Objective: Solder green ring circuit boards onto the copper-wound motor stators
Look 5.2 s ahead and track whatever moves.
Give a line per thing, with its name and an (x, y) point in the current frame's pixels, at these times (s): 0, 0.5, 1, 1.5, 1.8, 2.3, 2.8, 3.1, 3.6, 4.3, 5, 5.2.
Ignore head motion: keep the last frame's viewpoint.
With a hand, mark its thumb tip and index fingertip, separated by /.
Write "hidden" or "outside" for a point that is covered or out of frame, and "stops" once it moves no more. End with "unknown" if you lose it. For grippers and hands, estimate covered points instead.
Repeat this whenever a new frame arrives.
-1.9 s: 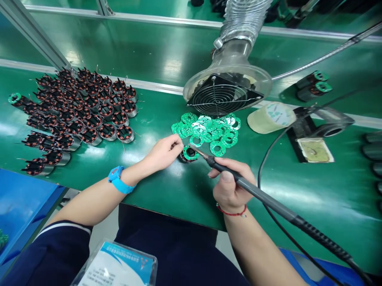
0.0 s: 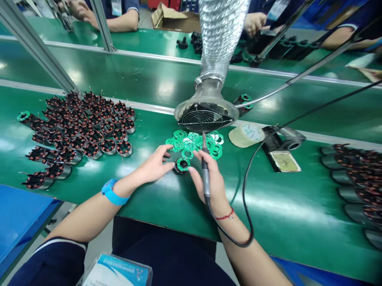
gray soldering iron: (206, 175) (254, 162) (263, 161) (270, 175) (250, 175) (211, 167) (215, 184) (242, 206) (254, 203) (245, 198) (246, 200) (240, 202)
copper-wound stator with green ring board: (181, 165) (169, 132) (185, 90) (163, 100) stops
copper-wound motor stator: (124, 149) (124, 149) (124, 149) (124, 149) (125, 152) (155, 163) (172, 170) (177, 171) (176, 162) stops
green ring circuit board: hidden hidden hidden hidden hidden (208, 159) (198, 165) stops
left hand: (174, 165)/(177, 149) (167, 139)/(169, 127) (183, 98)/(180, 87) (125, 105)/(117, 99) (130, 165)/(129, 157) (151, 172)/(148, 156) (168, 176)/(176, 165) (175, 174)/(188, 165) (178, 170)/(182, 157) (178, 169)/(185, 157) (174, 165)/(186, 159) (174, 165)/(186, 159)
right hand: (191, 168)/(199, 151) (244, 150)/(248, 141) (253, 151)/(267, 136) (256, 158)/(258, 143) (235, 162)/(236, 152) (204, 166)/(205, 153) (207, 176)/(202, 165) (216, 187)/(214, 180) (220, 185)/(217, 181) (213, 183)/(210, 177) (213, 183)/(213, 176) (214, 182)/(217, 174)

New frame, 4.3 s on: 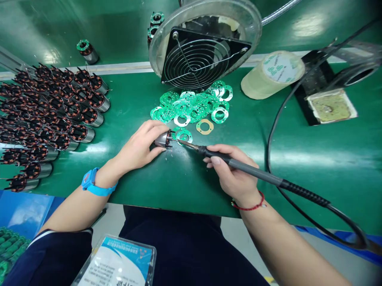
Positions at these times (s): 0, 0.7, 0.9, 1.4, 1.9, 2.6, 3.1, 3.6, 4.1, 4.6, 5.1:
gray soldering iron: (254, 172) (255, 174) (246, 178) (216, 167) (218, 167) (196, 159) (188, 164) (191, 168) (196, 169) (180, 161) (180, 168)
copper-wound motor stator: (162, 139) (164, 139) (164, 140) (160, 139) (172, 154) (167, 152) (169, 150) (167, 155) (168, 155) (164, 150) (162, 151)
green ring circuit board: (183, 137) (183, 137) (183, 137) (183, 137) (183, 162) (171, 150) (165, 152) (166, 155) (166, 155) (165, 150) (160, 149)
left hand: (165, 147)/(171, 131) (160, 143)/(173, 133) (160, 143)/(173, 134) (164, 150)/(162, 126) (172, 164)/(177, 146) (160, 156)/(173, 143) (168, 158)/(173, 145) (171, 162)/(181, 149) (171, 161)/(181, 151) (153, 157)/(156, 150) (159, 146)/(160, 149)
right hand: (210, 157)/(206, 151) (210, 158)/(210, 148) (211, 157)/(214, 145) (195, 154)/(198, 139) (190, 150)/(196, 133) (172, 157)/(179, 134) (166, 160)/(171, 141) (179, 161)/(177, 141) (179, 162)/(182, 144) (169, 158)/(161, 138) (166, 159)/(160, 142)

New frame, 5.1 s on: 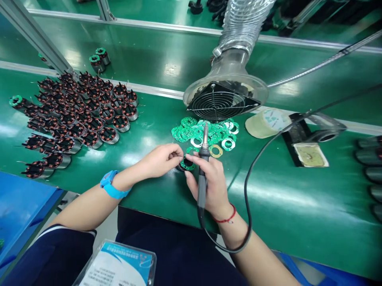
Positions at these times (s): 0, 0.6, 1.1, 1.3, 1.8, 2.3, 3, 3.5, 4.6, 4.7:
gray soldering iron: (202, 181) (260, 201) (246, 198) (261, 183) (273, 170) (208, 167) (202, 178) (249, 188) (267, 189) (267, 189)
copper-wound motor stator: (185, 164) (184, 165) (185, 164) (186, 164) (185, 162) (191, 159) (184, 165) stops
left hand: (181, 160)/(181, 162) (176, 158)/(175, 162) (176, 158)/(176, 162) (177, 158)/(175, 162) (183, 170)/(170, 171) (178, 166)/(183, 169) (183, 160)/(181, 162) (178, 160)/(178, 160) stops
right hand: (187, 171)/(189, 156) (225, 183)/(213, 174) (218, 178)/(218, 167) (238, 164)/(246, 152) (259, 154)/(266, 138) (190, 166)/(195, 145) (190, 171)/(183, 157) (237, 174)/(233, 148) (230, 167)/(222, 171) (231, 167)/(222, 171)

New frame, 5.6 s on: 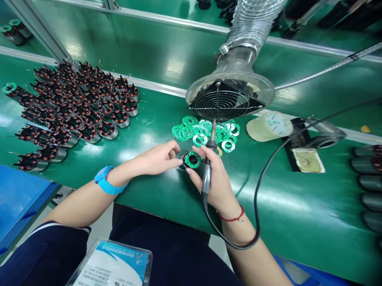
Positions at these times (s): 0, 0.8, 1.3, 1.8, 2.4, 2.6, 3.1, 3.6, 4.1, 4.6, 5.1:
gray soldering iron: (207, 172) (206, 185) (265, 200) (267, 208) (267, 210) (244, 194) (210, 172) (208, 174) (202, 172) (201, 173) (263, 200)
left hand: (181, 162)/(180, 157) (178, 158)/(178, 161) (175, 158)/(175, 165) (175, 156)/(173, 162) (175, 155)/(173, 160) (175, 155)/(173, 160) (175, 155)/(174, 163) (187, 170)/(192, 154) (180, 166)/(191, 144) (178, 154)/(178, 159) (182, 149)/(178, 153)
right hand: (189, 169)/(198, 146) (192, 168)/(189, 155) (225, 178)/(216, 167) (217, 180)/(212, 173) (217, 180)/(211, 173) (218, 171)/(224, 155) (190, 167)/(200, 148) (192, 165)/(199, 152) (182, 166)/(193, 149) (183, 165)/(194, 150) (223, 177)/(217, 168)

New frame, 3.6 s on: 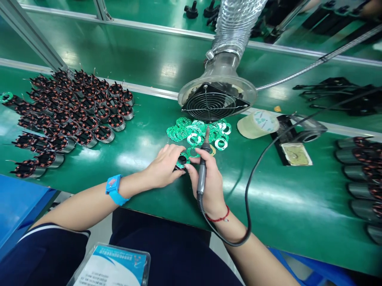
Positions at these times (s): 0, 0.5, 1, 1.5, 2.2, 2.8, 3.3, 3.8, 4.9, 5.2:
gray soldering iron: (202, 172) (196, 170) (195, 171) (252, 192) (252, 190) (234, 185) (197, 170) (196, 170) (275, 157) (295, 151)
copper-wound motor stator: (181, 161) (179, 158) (180, 159) (181, 158) (182, 158) (183, 158) (181, 157) (180, 157) (170, 84) (186, 67)
green ring circuit board: (182, 160) (181, 157) (182, 157) (183, 157) (184, 157) (185, 156) (183, 155) (181, 156) (172, 80) (187, 63)
left hand: (183, 170)/(187, 154) (175, 166)/(184, 144) (173, 154)/(173, 159) (177, 149)/(173, 154) (173, 149)/(172, 153) (176, 148)/(173, 153) (175, 148)/(174, 152) (172, 156)/(180, 155) (166, 100)/(161, 86) (187, 73)/(181, 67)
right hand: (187, 164)/(193, 151) (178, 166)/(187, 149) (178, 165)/(187, 149) (215, 173)/(209, 165) (213, 171)/(209, 164) (207, 167)/(210, 153) (179, 164)/(187, 146) (180, 164)/(188, 148) (266, 144)/(265, 131) (289, 138)/(291, 125)

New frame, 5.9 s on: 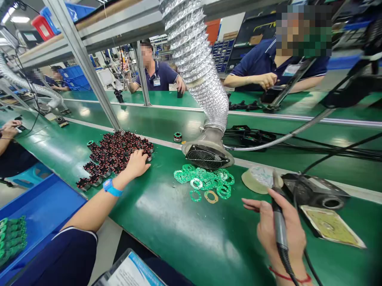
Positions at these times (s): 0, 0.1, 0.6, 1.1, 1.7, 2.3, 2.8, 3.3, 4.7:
gray soldering iron: (279, 224) (268, 224) (201, 202) (224, 228) (258, 244) (261, 247) (240, 256) (233, 240) (198, 219)
copper-wound motor stator: (145, 158) (148, 161) (169, 193) (181, 198) (187, 194) (187, 194) (187, 196) (187, 197) (180, 201)
green ring circuit board: (196, 195) (196, 195) (196, 195) (196, 195) (196, 195) (196, 195) (196, 195) (196, 195) (195, 213)
left hand: (149, 165)/(148, 159) (153, 168)/(152, 163) (165, 200)/(168, 180) (178, 202)/(189, 194) (188, 203)/(193, 188) (189, 203)/(192, 188) (188, 203)/(193, 190) (187, 202)/(194, 191) (177, 203)/(185, 199)
right hand: (262, 200)/(264, 189) (250, 200)/(250, 191) (197, 203)/(195, 189) (210, 206)/(210, 194) (222, 217)/(219, 214) (223, 217)/(220, 213) (213, 222)/(211, 221) (212, 216)/(216, 202) (184, 215)/(191, 201)

